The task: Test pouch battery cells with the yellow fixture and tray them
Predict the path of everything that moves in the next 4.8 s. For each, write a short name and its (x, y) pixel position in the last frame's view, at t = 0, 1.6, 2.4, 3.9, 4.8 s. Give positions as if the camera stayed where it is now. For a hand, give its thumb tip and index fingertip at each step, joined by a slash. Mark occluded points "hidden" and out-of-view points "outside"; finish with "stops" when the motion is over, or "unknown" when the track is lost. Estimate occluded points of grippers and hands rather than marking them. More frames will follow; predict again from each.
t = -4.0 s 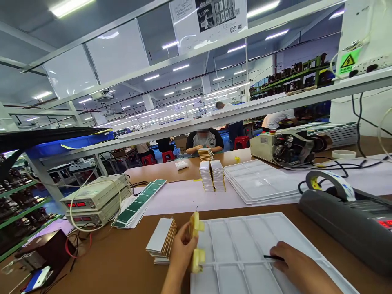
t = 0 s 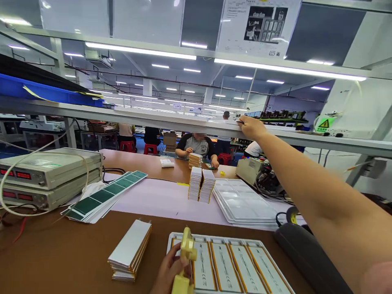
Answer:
yellow plastic fixture: (185, 263) (194, 259) stops
empty white plastic tray: (236, 122) (265, 118) stops
left hand: (185, 255)/(185, 245) (197, 250)/(196, 249) (197, 250)/(196, 248) (195, 250)/(195, 250) (198, 251)/(196, 244)
right hand: (239, 123)/(237, 124) outside outside unknown

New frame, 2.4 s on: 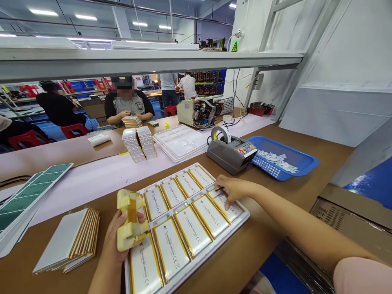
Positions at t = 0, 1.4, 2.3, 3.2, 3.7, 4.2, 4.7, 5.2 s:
black tweezers: (220, 189) hidden hidden hidden (204, 204) (191, 200) (190, 209) (188, 218)
adhesive tape strip: hidden hidden hidden (252, 160) (195, 213) (187, 238) stops

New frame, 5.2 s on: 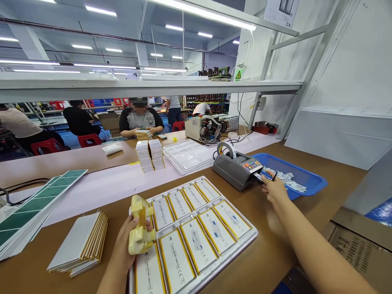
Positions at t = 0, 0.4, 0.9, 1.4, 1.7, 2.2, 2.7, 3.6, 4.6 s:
yellow plastic fixture: (141, 225) (141, 226) (142, 226) (141, 224) (142, 225) (141, 225) (131, 229) (125, 227) (139, 227)
black tweezers: (196, 228) (195, 236) (167, 230) (268, 168) (270, 171) (272, 176) (154, 284) (232, 196) (227, 209)
adhesive tape strip: hidden (187, 238) (178, 262) (175, 257) stops
adhesive tape strip: hidden hidden hidden hidden hidden (258, 175) (151, 284) (151, 276) (151, 276)
left hand: (141, 219)/(143, 216) (141, 222)/(142, 218) (140, 220)/(142, 215) (143, 219)/(143, 213) (143, 219)/(142, 214) (141, 220)/(142, 217) (126, 224)/(135, 220) (122, 224)/(128, 213) (137, 223)/(146, 217)

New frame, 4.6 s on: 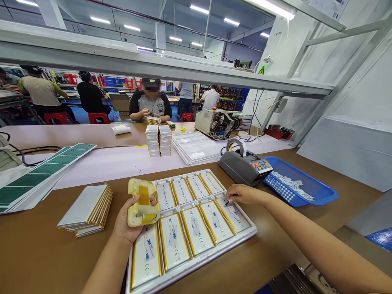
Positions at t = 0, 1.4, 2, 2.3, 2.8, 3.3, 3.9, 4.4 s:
black tweezers: (228, 202) (233, 196) (233, 195) (233, 200) (217, 201) stops
right hand: (228, 200)/(229, 203) (233, 202)/(233, 204) (232, 203)/(231, 204) (234, 211)/(232, 207) (214, 211)/(216, 208) (217, 214)/(217, 211) (216, 214)/(216, 211) (219, 215)/(218, 211)

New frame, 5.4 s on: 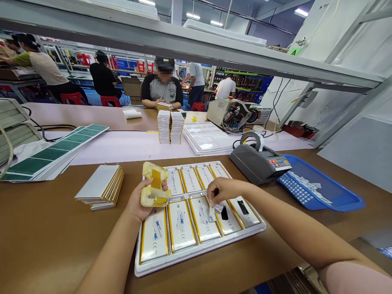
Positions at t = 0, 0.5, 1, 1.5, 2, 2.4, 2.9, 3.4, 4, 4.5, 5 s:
yellow plastic fixture: (156, 185) (156, 185) (155, 186) (155, 186) (156, 186) (155, 187) (155, 187) (145, 187) stops
black tweezers: (215, 193) (204, 194) (205, 197) (204, 195) (206, 207) (186, 201) (186, 205) (164, 209) (162, 210) (167, 212) (166, 211)
bunch of peeled tape liners: (215, 210) (209, 206) (211, 208) (209, 208) (210, 229) (190, 216) (190, 220) (166, 226) (165, 227) (168, 231) (166, 229)
left hand: (156, 181)/(163, 178) (155, 181)/(163, 178) (155, 181)/(163, 178) (154, 182)/(162, 181) (155, 182)/(164, 180) (154, 183)/(163, 183) (153, 183)/(163, 182) (139, 182)/(148, 176) stops
right hand: (215, 208)/(215, 205) (204, 207)/(204, 204) (205, 210)/(205, 206) (205, 210)/(205, 206) (204, 224)/(204, 219) (184, 213)/(186, 209) (184, 220)/(185, 215) (160, 221)/(163, 217) (160, 223)/(161, 220) (163, 224)/(164, 221) (159, 225)/(162, 221)

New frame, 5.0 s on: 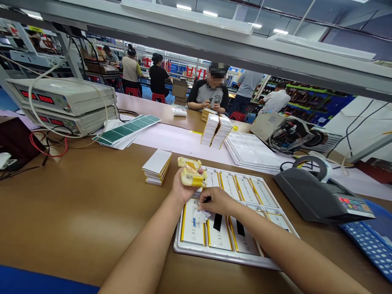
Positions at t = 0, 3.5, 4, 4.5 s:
yellow plastic fixture: (192, 172) hidden hidden (203, 177)

